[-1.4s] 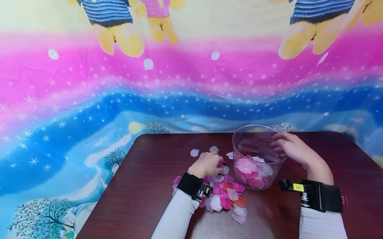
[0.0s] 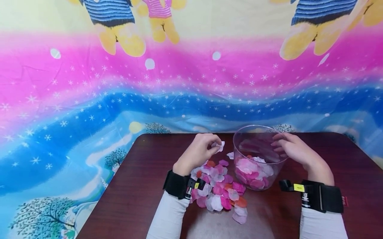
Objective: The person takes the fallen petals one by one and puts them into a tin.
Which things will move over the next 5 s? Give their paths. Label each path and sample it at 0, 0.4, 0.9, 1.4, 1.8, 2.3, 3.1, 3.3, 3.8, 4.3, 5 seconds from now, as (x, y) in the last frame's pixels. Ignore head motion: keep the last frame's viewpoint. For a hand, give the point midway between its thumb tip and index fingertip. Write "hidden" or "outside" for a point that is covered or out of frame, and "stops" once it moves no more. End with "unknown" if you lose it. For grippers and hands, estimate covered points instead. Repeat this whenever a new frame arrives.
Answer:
white petal: (221, 145) (224, 144) (242, 142) (249, 155) (246, 172) stops
bunch of pale and bright pink petals: hidden hidden hidden hidden hidden hidden hidden (209, 164) (207, 162) (207, 157) (212, 134)
left hand: (222, 147) (226, 144) (245, 146) (251, 153) (233, 142) (212, 158) (209, 169) (208, 164) (206, 159) (205, 153) (206, 134)

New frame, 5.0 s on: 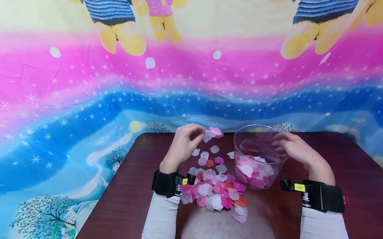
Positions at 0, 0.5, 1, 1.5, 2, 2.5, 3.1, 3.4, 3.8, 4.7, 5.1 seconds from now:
bunch of pale and bright pink petals: (212, 133) (234, 131) (247, 139) (249, 142) (259, 173) stops
bunch of pale pink and orange petals: (206, 161) (206, 161) (206, 161) (206, 161) (206, 161) (206, 161) (206, 161) (206, 161) (206, 161) (205, 169) (202, 167)
left hand: (207, 133) (227, 132) (240, 140) (242, 143) (234, 139) (207, 131) (202, 143) (205, 153) (208, 161) (203, 167) (202, 163)

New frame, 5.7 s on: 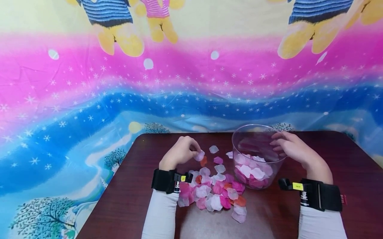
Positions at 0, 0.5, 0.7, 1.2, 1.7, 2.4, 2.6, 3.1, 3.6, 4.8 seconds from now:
bunch of pale pink and orange petals: (201, 158) (204, 142) (212, 134) (241, 142) (245, 148) (244, 166) stops
pale pink petal: (230, 155) (230, 155) (230, 155) (230, 155) (230, 155) (230, 155) (230, 155) (230, 155) hidden (226, 134)
left hand: (200, 154) (201, 139) (209, 132) (238, 141) (245, 147) (245, 149) (238, 144) (229, 146) (233, 155) (226, 135)

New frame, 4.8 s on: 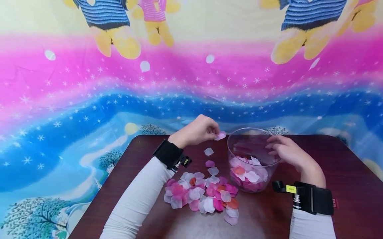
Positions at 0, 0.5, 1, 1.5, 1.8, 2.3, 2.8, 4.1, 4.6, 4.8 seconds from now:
pale pink petal: (220, 136) (243, 144) (242, 153) hidden hidden hidden hidden hidden hidden hidden
left hand: (219, 137) (242, 145) (241, 147) (219, 140) (207, 152) (210, 156) (211, 160) (245, 149) (219, 145) (200, 156)

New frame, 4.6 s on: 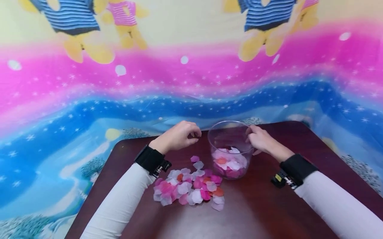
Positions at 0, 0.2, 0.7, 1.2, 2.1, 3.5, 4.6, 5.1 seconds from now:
magenta petal: hidden (158, 181) hidden hidden (201, 138) (226, 145) stops
light pink petal: hidden hidden hidden hidden hidden hidden (162, 172) (208, 141)
left hand: (200, 139) (184, 152) (160, 181) (165, 181) (200, 136) (168, 167) (160, 169) (205, 138)

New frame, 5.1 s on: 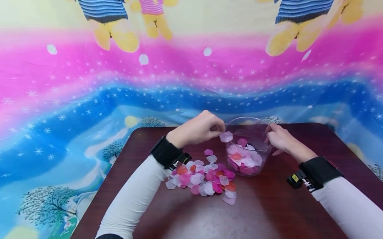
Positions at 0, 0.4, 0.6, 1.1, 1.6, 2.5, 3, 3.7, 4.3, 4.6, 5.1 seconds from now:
light pink petal: (226, 137) (238, 136) (238, 154) hidden hidden hidden hidden hidden hidden hidden hidden
bunch of orange and magenta petals: (183, 171) (183, 171) (183, 171) (183, 171) (182, 170) (189, 157) (221, 136) (236, 135) (237, 155) stops
left hand: (223, 134) (236, 133) (226, 134) (189, 157) (184, 167) (187, 152) (214, 132) (230, 132) (203, 126) (200, 133) (211, 152)

